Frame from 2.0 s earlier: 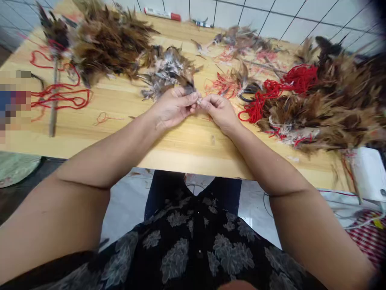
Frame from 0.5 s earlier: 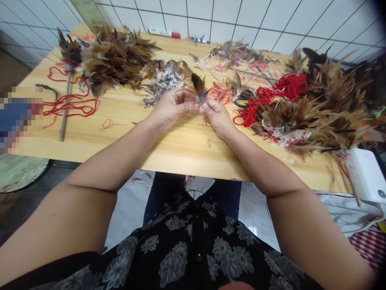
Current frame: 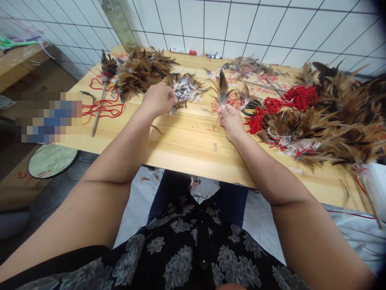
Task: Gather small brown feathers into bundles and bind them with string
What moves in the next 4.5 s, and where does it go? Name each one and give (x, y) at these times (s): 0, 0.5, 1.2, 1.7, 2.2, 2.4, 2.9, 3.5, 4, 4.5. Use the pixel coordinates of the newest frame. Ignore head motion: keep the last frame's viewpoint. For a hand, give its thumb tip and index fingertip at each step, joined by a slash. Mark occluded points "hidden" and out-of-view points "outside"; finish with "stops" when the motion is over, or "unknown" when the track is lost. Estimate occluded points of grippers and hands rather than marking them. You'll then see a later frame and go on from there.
small brown feather bundle: (222, 90) (221, 91) (213, 96) (212, 98) (214, 99) (214, 99) (207, 101) (202, 97) (201, 95) (207, 101)
left hand: (177, 103)/(171, 100) (175, 111)/(171, 107) (219, 105)/(202, 106) (220, 107)/(204, 109) (219, 112)/(206, 112) (220, 113)/(206, 111) (221, 112)/(211, 112) (214, 104)/(205, 109) (216, 102)/(204, 107) (222, 113)/(208, 114)
right hand: (213, 95)/(220, 112) (210, 97)/(218, 113) (201, 104)/(210, 117) (199, 106)/(208, 117) (204, 109)/(212, 119) (205, 112)/(213, 120) (205, 116)/(208, 122) (203, 112)/(207, 120) (202, 107)/(208, 117) (202, 115)/(209, 121)

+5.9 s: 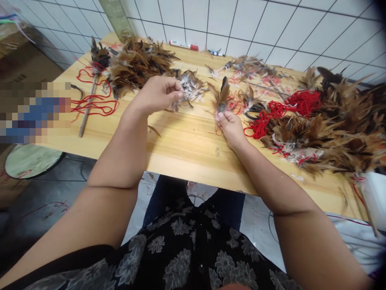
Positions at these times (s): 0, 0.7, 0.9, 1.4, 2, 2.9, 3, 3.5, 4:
small brown feather bundle: (222, 97) (208, 105) (207, 106) (217, 99) (216, 99) (213, 102) (211, 103) (212, 101) (219, 99)
left hand: (181, 97)/(181, 97) (200, 119)/(202, 122) (201, 119)/(202, 122) (167, 100)/(166, 102) (178, 119)/(175, 119) (201, 115)/(206, 121) (201, 115)/(206, 121) (205, 115)/(209, 121) (170, 95)/(162, 98)
right hand: (211, 107)/(217, 120) (202, 117)/(206, 125) (202, 120)/(204, 125) (208, 112)/(211, 122) (206, 112)/(211, 122) (202, 114)/(207, 124) (200, 115)/(206, 124) (198, 116)/(207, 125) (207, 111)/(211, 121)

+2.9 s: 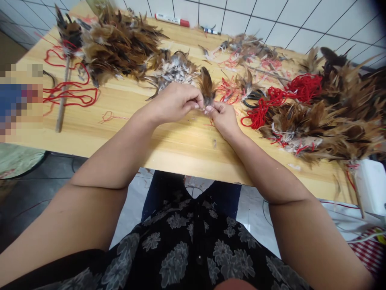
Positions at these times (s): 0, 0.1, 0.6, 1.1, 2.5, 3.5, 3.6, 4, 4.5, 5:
small brown feather bundle: (207, 89) (206, 90) (206, 88) (214, 85) (210, 85) (210, 88) (208, 89) (207, 90) (209, 87) (219, 83)
left hand: (195, 103)/(201, 110) (195, 104)/(201, 111) (199, 104)/(204, 110) (160, 81)/(151, 85) (170, 96)/(181, 97) (193, 103)/(198, 106) (192, 104)/(201, 108) (195, 98)/(202, 106) (191, 96)/(200, 79) (216, 103)/(201, 111)
right hand: (196, 103)/(202, 114) (194, 104)/(201, 114) (192, 106)/(202, 115) (201, 99)/(206, 110) (198, 101)/(205, 113) (198, 100)/(207, 113) (196, 101)/(207, 114) (195, 105)/(204, 115) (200, 95)/(206, 109) (204, 93)/(209, 106)

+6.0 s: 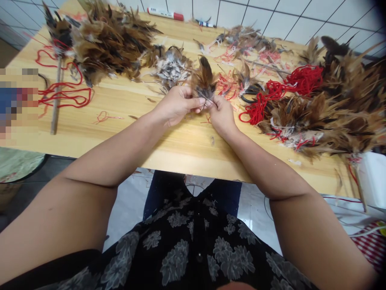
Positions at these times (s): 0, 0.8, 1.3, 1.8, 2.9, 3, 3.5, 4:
left hand: (209, 100)/(200, 99) (211, 102)/(202, 100) (209, 92)/(198, 92) (209, 92)/(199, 91) (206, 104)/(202, 96) (207, 104)/(202, 96) (204, 102)/(198, 98) (209, 102)/(197, 100)
right hand: (201, 99)/(201, 106) (202, 94)/(205, 106) (201, 94)/(204, 106) (197, 94)/(200, 105) (198, 100)/(202, 108) (196, 100)/(202, 108) (195, 102)/(202, 110) (192, 101)/(201, 109)

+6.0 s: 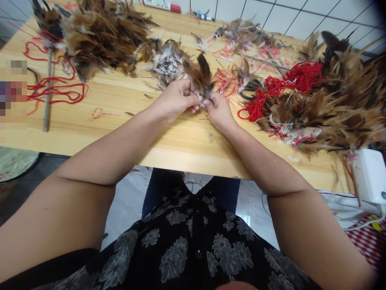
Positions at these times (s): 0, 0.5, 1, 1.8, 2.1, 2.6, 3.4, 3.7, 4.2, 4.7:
small brown feather bundle: (202, 78) (203, 79) (210, 75) (206, 78) (205, 78) (202, 79) (195, 79) (182, 74) (184, 77) (182, 74)
left hand: (204, 102)/(195, 96) (206, 102)/(195, 95) (210, 96)/(196, 94) (208, 102)/(196, 96) (202, 98)/(194, 96) (205, 100)/(195, 99) (201, 98)/(198, 100) (198, 84)/(191, 88) (205, 90)/(197, 93) (202, 88)/(193, 92)

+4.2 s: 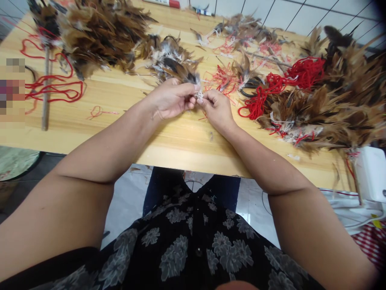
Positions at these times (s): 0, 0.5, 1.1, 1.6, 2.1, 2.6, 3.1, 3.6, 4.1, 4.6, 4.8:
small brown feather bundle: (183, 74) (181, 71) (181, 68) (189, 77) (193, 77) (191, 74) (188, 74) (176, 59) (187, 75) (194, 80) (191, 75)
left hand: (205, 87)/(196, 91) (202, 85)/(192, 89) (201, 86)/(192, 91) (205, 99)/(197, 99) (207, 102)/(199, 96) (209, 96)/(198, 94) (207, 101)/(197, 95) (201, 82)/(185, 84) (204, 101)/(194, 93) (211, 104)/(198, 99) (206, 96)/(195, 96)
right hand: (191, 97)/(196, 105) (187, 92)/(195, 106) (190, 89)/(196, 103) (193, 101)/(197, 107) (199, 98)/(197, 108) (198, 97)/(197, 103) (199, 88)/(200, 89) (207, 82)/(204, 97) (194, 95)/(196, 104) (195, 98)/(198, 108) (189, 97)/(194, 108)

